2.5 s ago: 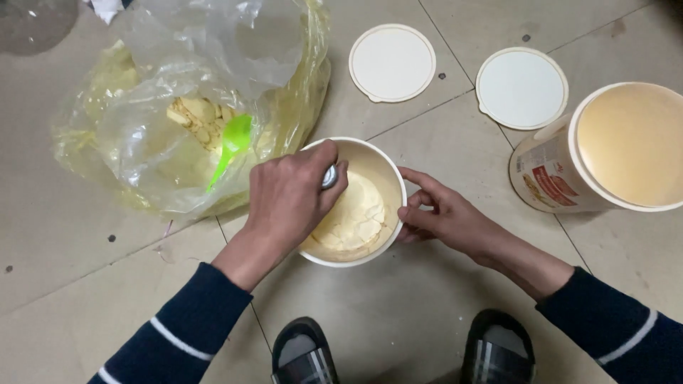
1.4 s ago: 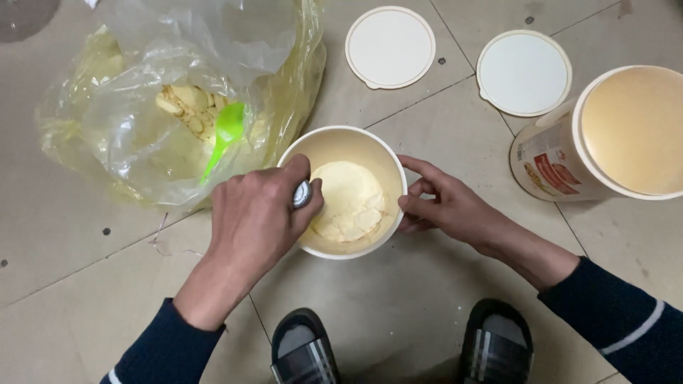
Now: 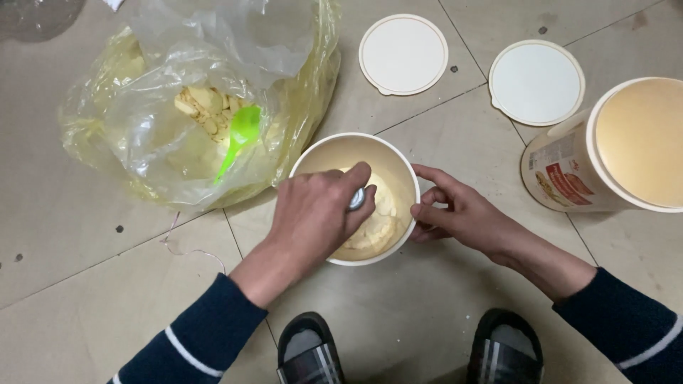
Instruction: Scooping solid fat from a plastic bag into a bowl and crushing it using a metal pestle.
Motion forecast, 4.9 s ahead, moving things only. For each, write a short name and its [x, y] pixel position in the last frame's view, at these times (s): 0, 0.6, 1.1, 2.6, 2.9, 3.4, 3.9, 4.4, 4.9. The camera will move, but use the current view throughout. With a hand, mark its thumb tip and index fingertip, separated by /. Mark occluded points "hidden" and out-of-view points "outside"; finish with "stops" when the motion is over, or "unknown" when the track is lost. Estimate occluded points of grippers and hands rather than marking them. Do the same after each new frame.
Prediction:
metal pestle: [356, 199] [341, 204] [368, 195] [355, 195] [362, 188] [381, 159] [362, 160] [374, 163] [377, 187]
left hand: [371, 192]/[355, 193] [356, 196]/[338, 199] [385, 187]/[363, 186] [372, 184]/[352, 187] [374, 185]/[361, 179] [386, 147]/[378, 152] [372, 149]/[356, 152] [385, 157]/[371, 156] [391, 184]/[374, 180]

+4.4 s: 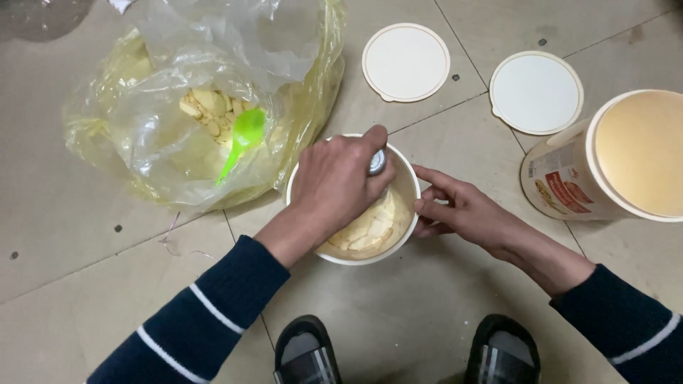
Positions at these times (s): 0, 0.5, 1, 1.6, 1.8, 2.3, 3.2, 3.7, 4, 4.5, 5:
metal pestle: [376, 164] [378, 188] [346, 178] [326, 175] [323, 184] [349, 173] [370, 184] [355, 179] [363, 207] [344, 170] [346, 189]
left hand: [386, 158]/[372, 158] [392, 185]/[375, 182] [366, 168]/[347, 169] [341, 165]/[324, 168] [339, 177]/[320, 179] [355, 162]/[342, 165] [382, 176]/[370, 175] [370, 171]/[355, 171] [375, 197]/[360, 197] [363, 161]/[344, 163] [358, 179]/[341, 181]
right hand: [415, 205]/[414, 170] [414, 203]/[411, 168] [414, 204]/[412, 167] [412, 210]/[409, 174] [412, 210]/[409, 175] [413, 207]/[410, 173] [415, 187]/[401, 161] [406, 212]/[407, 165] [409, 188]/[404, 155] [399, 209]/[404, 167] [409, 192]/[408, 156]

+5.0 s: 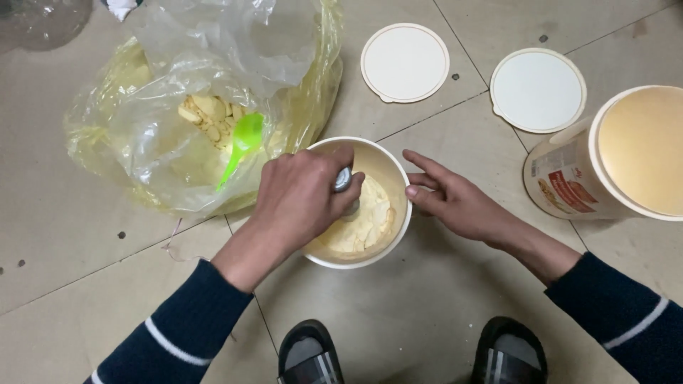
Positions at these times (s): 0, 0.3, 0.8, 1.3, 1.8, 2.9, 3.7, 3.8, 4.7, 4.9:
metal pestle: [344, 188] [355, 161] [349, 167] [348, 180] [329, 193] [376, 168] [380, 168] [382, 166] [354, 182] [346, 184]
small cream plastic tub with white rim: [347, 203] [350, 193] [342, 202] [347, 204] [351, 220] [358, 215] [356, 217] [354, 217] [357, 213] [354, 210]
left hand: [356, 178]/[339, 180] [366, 153]/[349, 155] [366, 155]/[345, 160] [359, 170]/[342, 168] [343, 202]/[329, 182] [393, 137]/[388, 186] [411, 133]/[401, 178] [412, 122]/[402, 177] [365, 135]/[363, 179] [344, 136]/[345, 194]
right hand: [408, 190]/[408, 152] [399, 201]/[403, 160] [410, 169]/[398, 148] [399, 209]/[394, 163] [411, 160]/[399, 130] [425, 187]/[411, 172] [418, 189]/[406, 173] [418, 186]/[405, 171] [420, 188]/[408, 172] [421, 193]/[409, 173]

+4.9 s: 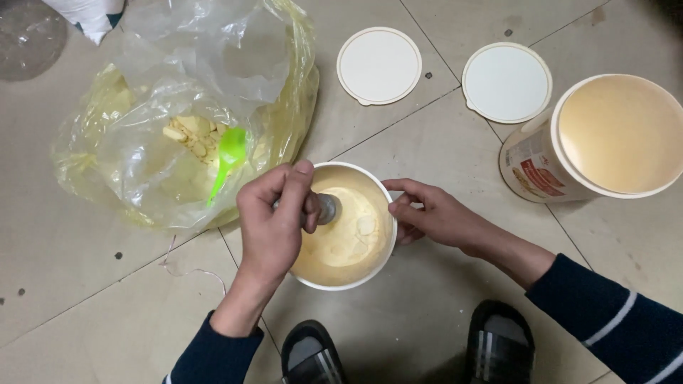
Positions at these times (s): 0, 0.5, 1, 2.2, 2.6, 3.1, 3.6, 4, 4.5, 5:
metal pestle: [316, 207] [311, 205] [300, 218] [304, 206] [308, 222] [309, 201] [306, 196] [304, 217] [313, 193] [343, 197]
left hand: [310, 163]/[316, 216] [324, 169]/[327, 212] [300, 169]/[307, 216] [298, 153]/[313, 190] [307, 180]/[319, 204] [306, 157]/[322, 185] [320, 151]/[326, 192] [297, 174]/[309, 205] [313, 133]/[324, 174] [335, 142]/[341, 179]

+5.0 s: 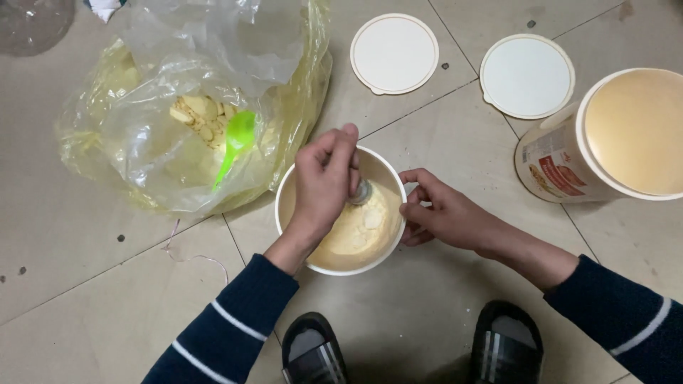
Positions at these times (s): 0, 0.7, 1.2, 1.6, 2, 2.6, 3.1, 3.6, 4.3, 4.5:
metal pestle: [355, 188] [339, 181] [333, 185] [350, 181] [340, 176] [345, 178] [331, 193] [338, 194] [341, 183] [350, 192]
left hand: [350, 128]/[354, 168] [357, 138]/[360, 172] [351, 140]/[358, 179] [367, 140]/[373, 176] [360, 139]/[366, 175] [360, 145]/[362, 174] [352, 148]/[360, 188] [328, 143]/[337, 162] [337, 131]/[341, 154] [345, 146]/[349, 165]
right hand: [404, 206]/[395, 182] [404, 201]/[394, 176] [400, 194]/[389, 172] [399, 194]/[387, 174] [403, 191]/[390, 172] [404, 194]/[388, 173] [404, 196]/[388, 173] [407, 192]/[391, 170] [403, 203]/[392, 172] [403, 202]/[392, 172]

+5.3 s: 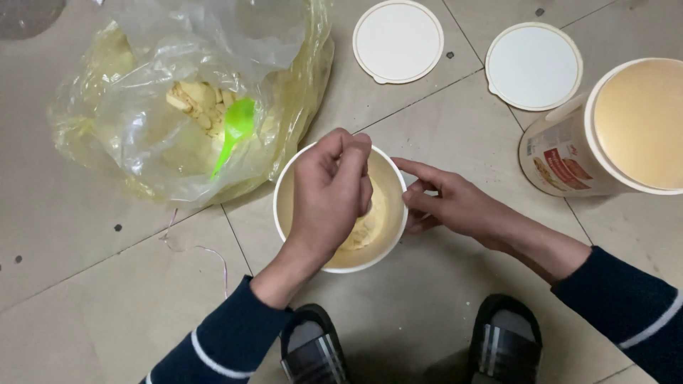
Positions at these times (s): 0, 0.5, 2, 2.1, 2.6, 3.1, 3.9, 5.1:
metal pestle: [341, 179] [347, 182] [340, 191] [327, 195] [330, 204] [324, 189] [349, 173] [353, 209]
left hand: [364, 144]/[364, 174] [365, 156]/[371, 182] [324, 139]/[337, 157] [304, 143]/[322, 166] [307, 151]/[325, 178] [305, 126]/[323, 160] [332, 109]/[343, 161] [351, 159]/[355, 194]
right hand: [406, 195]/[395, 162] [404, 196]/[391, 166] [411, 185]/[398, 175] [411, 185]/[396, 174] [410, 185]/[398, 177] [409, 193]/[397, 175] [404, 199]/[397, 165] [405, 195]/[395, 162]

